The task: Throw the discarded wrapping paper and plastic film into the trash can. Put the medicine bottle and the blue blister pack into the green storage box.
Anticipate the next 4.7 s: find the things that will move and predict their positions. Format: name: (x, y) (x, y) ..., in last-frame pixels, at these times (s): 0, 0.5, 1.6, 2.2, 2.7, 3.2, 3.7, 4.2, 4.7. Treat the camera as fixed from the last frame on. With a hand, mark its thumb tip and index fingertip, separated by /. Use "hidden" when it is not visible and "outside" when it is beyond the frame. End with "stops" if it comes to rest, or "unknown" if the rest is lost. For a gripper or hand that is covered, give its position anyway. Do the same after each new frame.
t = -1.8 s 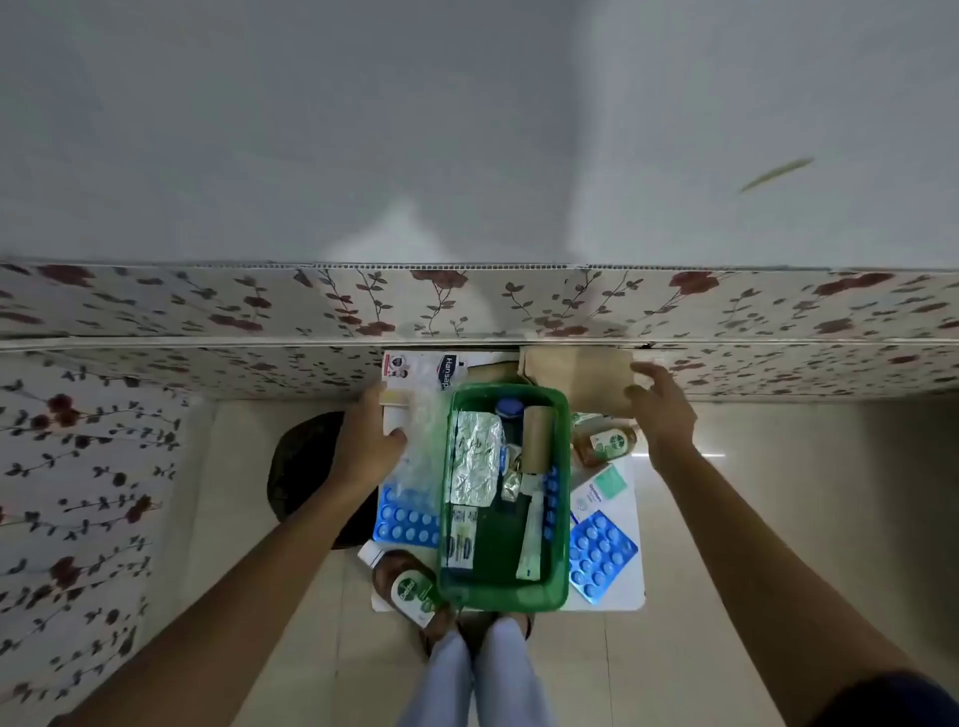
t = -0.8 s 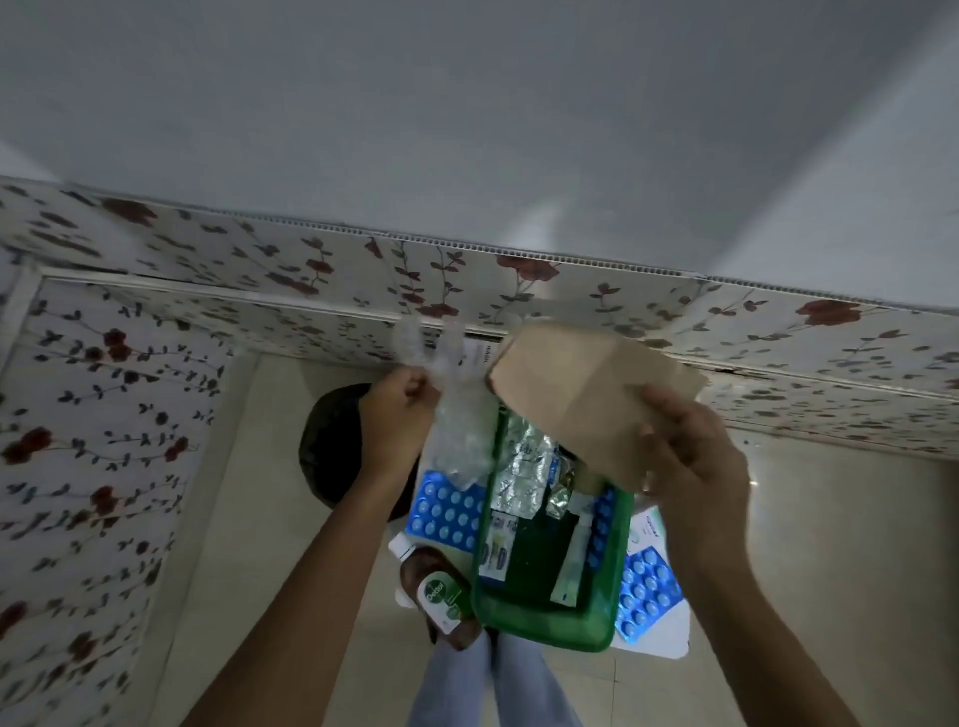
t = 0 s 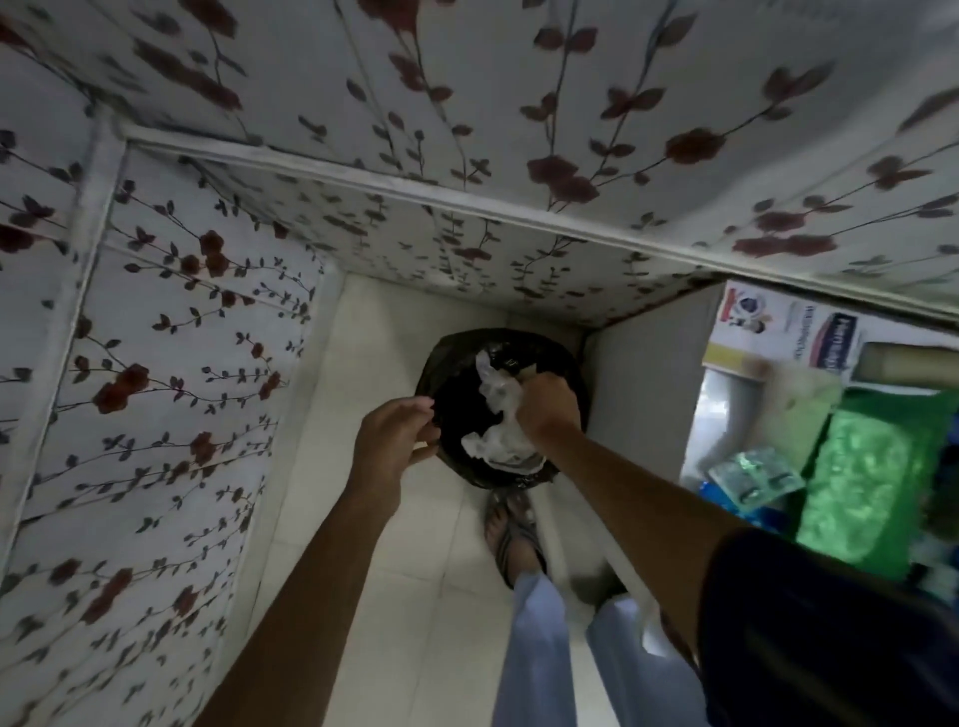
brown wrapping paper: (546, 381) (483, 403) (554, 424) stops
clear plastic film: (501, 420) (490, 438) hidden hidden hidden hidden hidden hidden hidden
large brown Dettol bottle: (711, 650) (711, 650) (737, 668) outside outside outside stops
blue blister pack: (742, 507) (742, 507) (742, 507) (742, 507) (732, 540) (684, 524) (888, 597) (939, 657) hidden
blue blister pack: outside outside outside outside outside outside outside outside (926, 673)
left hand: (429, 409)/(438, 404) (449, 436)/(458, 428) (729, 612)/(680, 602) (786, 701)/(763, 675) (741, 541)/(751, 557) (697, 525)/(687, 544) (948, 615)/(937, 598) outside (708, 542)/(714, 503)
right hand: (537, 395)/(533, 388) (515, 419)/(513, 416) outside outside/(872, 696) (913, 640)/(915, 604) outside outside outside outside/(939, 597)

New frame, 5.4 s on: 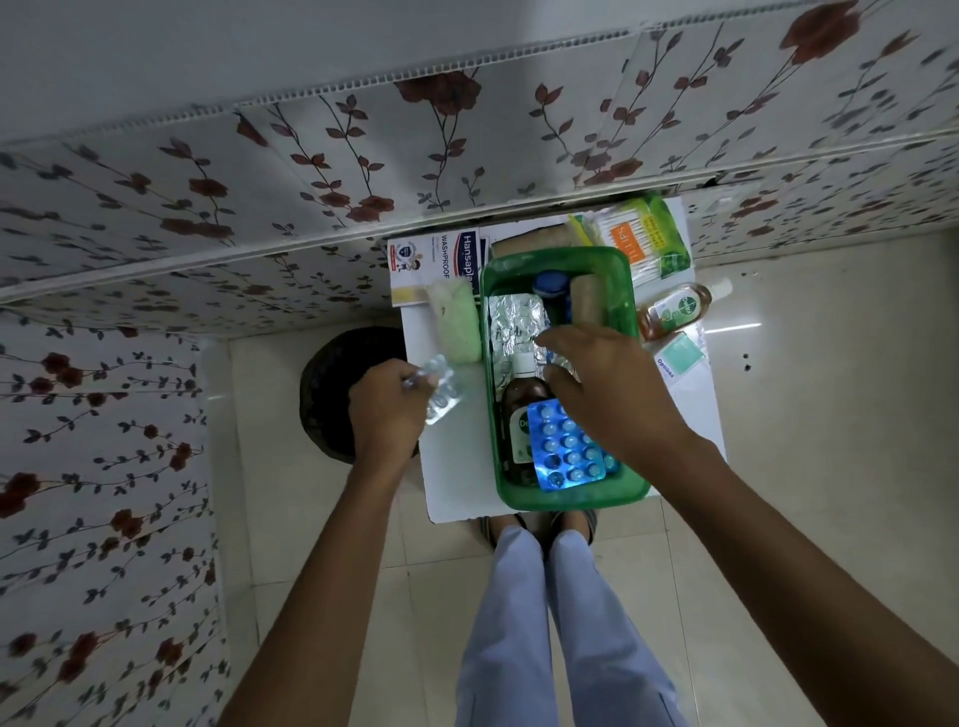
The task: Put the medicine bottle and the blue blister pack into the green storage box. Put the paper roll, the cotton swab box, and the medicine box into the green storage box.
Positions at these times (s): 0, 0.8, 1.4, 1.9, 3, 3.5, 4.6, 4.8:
white gauze roll: (456, 319) (453, 330) (526, 297) (519, 311) (517, 308) (523, 301) stops
brown paper-wrapped roll: (532, 241) (532, 241) (531, 218) (531, 195) (554, 300) stops
cotton swab pack: (634, 240) (634, 240) (634, 240) (634, 240) (634, 240) (624, 237) (569, 345) (566, 414)
Hansaplast plaster packet: (435, 262) (435, 262) (435, 262) (435, 262) (435, 262) (438, 262) (409, 307) (412, 311)
left hand: (428, 375)/(429, 396) (458, 317)/(432, 306) (531, 291)/(507, 244) (440, 293)/(437, 250) (500, 278)/(500, 284) (447, 313)/(439, 249) (383, 315)/(383, 298) (384, 319)/(388, 298)
right hand: (552, 362)/(539, 334) (597, 235)/(580, 219) (529, 224)/(524, 225) (537, 199)/(555, 183) (571, 294)/(583, 308) (643, 232)/(681, 220) (611, 327)/(599, 262) (585, 371)/(546, 347)

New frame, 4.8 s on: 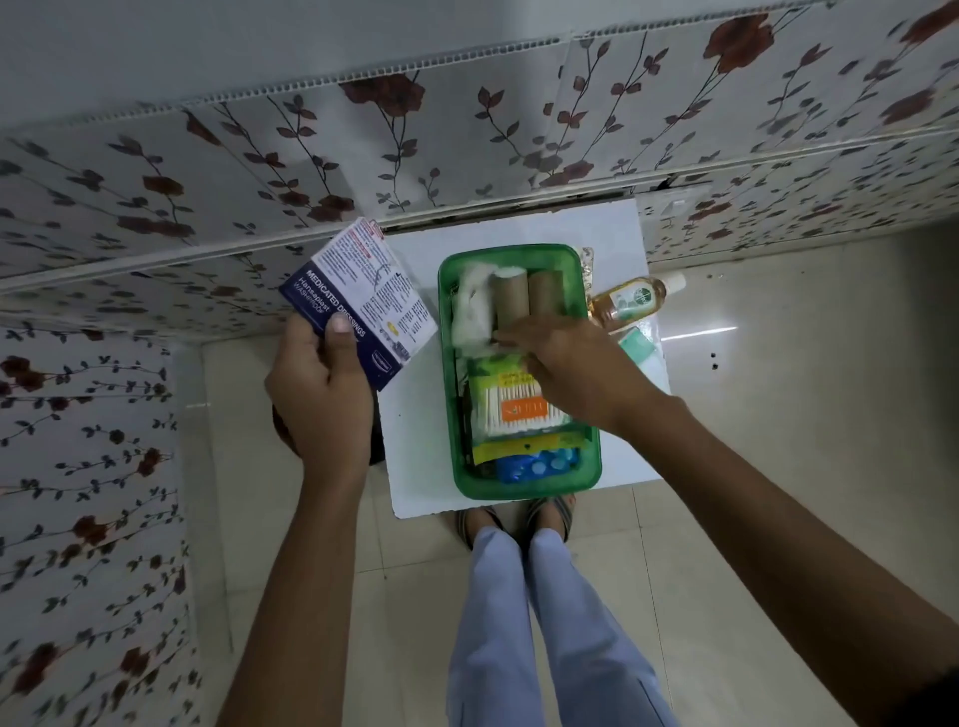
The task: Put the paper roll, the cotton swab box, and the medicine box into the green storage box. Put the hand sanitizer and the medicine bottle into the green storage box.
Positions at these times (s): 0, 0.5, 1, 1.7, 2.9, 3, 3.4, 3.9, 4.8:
cotton swab pack: (520, 406) (492, 404) (484, 433) stops
Hansaplast plaster packet: (360, 304) (388, 321) (477, 304) (535, 404) (540, 389) stops
small white and teal medicine box: (635, 348) (635, 348) (635, 348) (610, 376) (503, 461) (504, 463) (528, 454) stops
small amber Dettol bottle: (632, 301) (632, 301) (632, 301) (632, 301) (632, 301) (632, 301) (635, 300) (633, 290) (526, 321)
left hand: (335, 313)/(340, 293) (361, 329)/(364, 310) (436, 310)/(436, 295) (478, 387)/(510, 359) (450, 339)/(471, 308) (453, 340)/(472, 311) (513, 326)/(532, 298) (518, 377)/(525, 343) (498, 336)/(507, 291)
right hand: (539, 364)/(501, 341) (559, 431)/(500, 374) (616, 324)/(591, 313) (621, 406)/(622, 359) (530, 484)/(509, 441) (535, 473)/(505, 438) (632, 305)/(627, 287) (612, 319)/(624, 266) (581, 284)/(598, 255)

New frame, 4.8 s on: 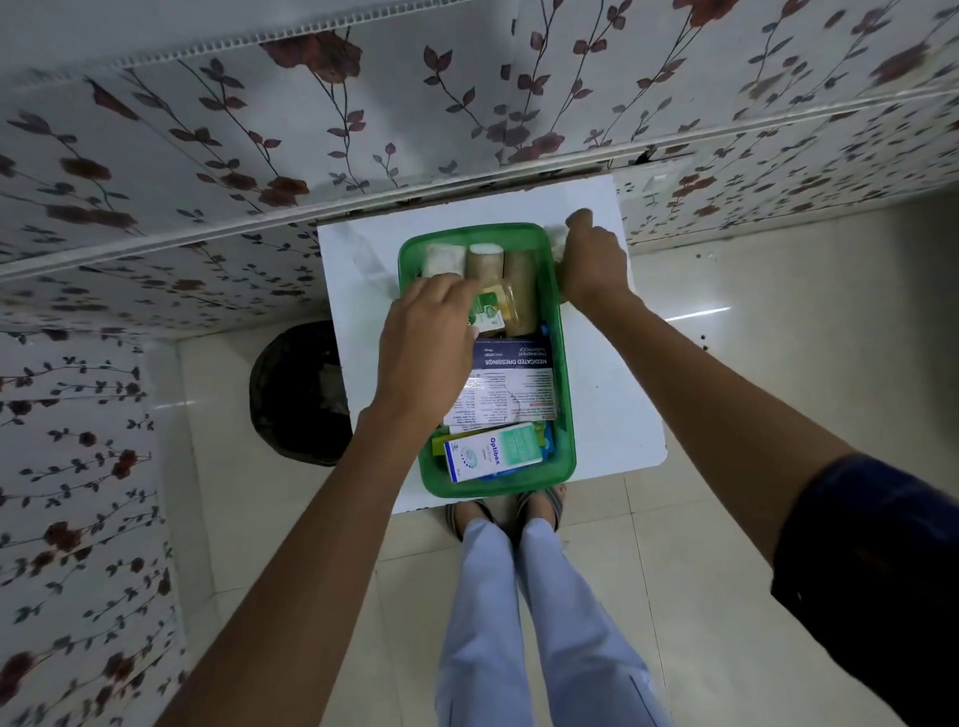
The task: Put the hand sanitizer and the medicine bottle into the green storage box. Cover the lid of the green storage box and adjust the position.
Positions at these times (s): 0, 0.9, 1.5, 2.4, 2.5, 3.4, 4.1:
small amber Dettol bottle: (487, 309) (442, 333) (442, 333) (442, 333) hidden hidden hidden
clear blister pack of tan pills: (559, 247) (433, 293) (402, 301) (402, 301) hidden hidden hidden
yellow and green box lid: hidden hidden hidden (483, 289) (505, 318) (464, 340) (475, 338)
green storage box: (485, 360) (486, 359) (472, 355) (459, 354) (460, 359) (457, 351) (471, 347)
left hand: (466, 325)/(474, 277) (410, 311)/(396, 292) (388, 314)/(385, 330) (394, 314)/(401, 319) (382, 307)/(404, 319) (373, 326)/(405, 323) (416, 330)/(414, 319)
right hand: (556, 268)/(574, 236) (484, 280)/(464, 280) (589, 271)/(594, 244) (467, 361)/(508, 301) (449, 372)/(497, 296) (484, 351)/(508, 281) (503, 308)/(526, 246)

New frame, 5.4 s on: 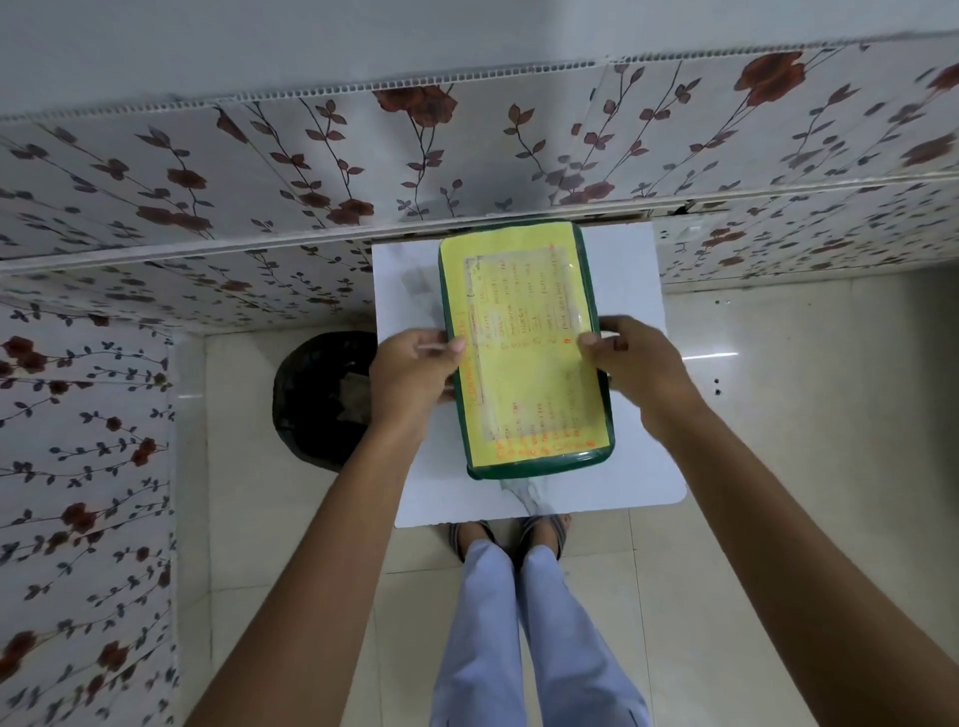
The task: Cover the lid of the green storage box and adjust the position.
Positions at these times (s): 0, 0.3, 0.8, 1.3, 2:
yellow and green box lid: (526, 348) (526, 346) (522, 355) (520, 354) (534, 365)
green storage box: (526, 354) (526, 352) (522, 361) (520, 362) (534, 372)
left hand: (463, 339)/(459, 340) (453, 344)/(457, 356) (481, 414)/(461, 416) (500, 471)/(467, 453) (510, 476)/(478, 457)
right hand: (582, 328)/(581, 321) (586, 333)/(591, 339) (572, 404)/(594, 373) (571, 458)/(596, 394) (583, 473)/(603, 405)

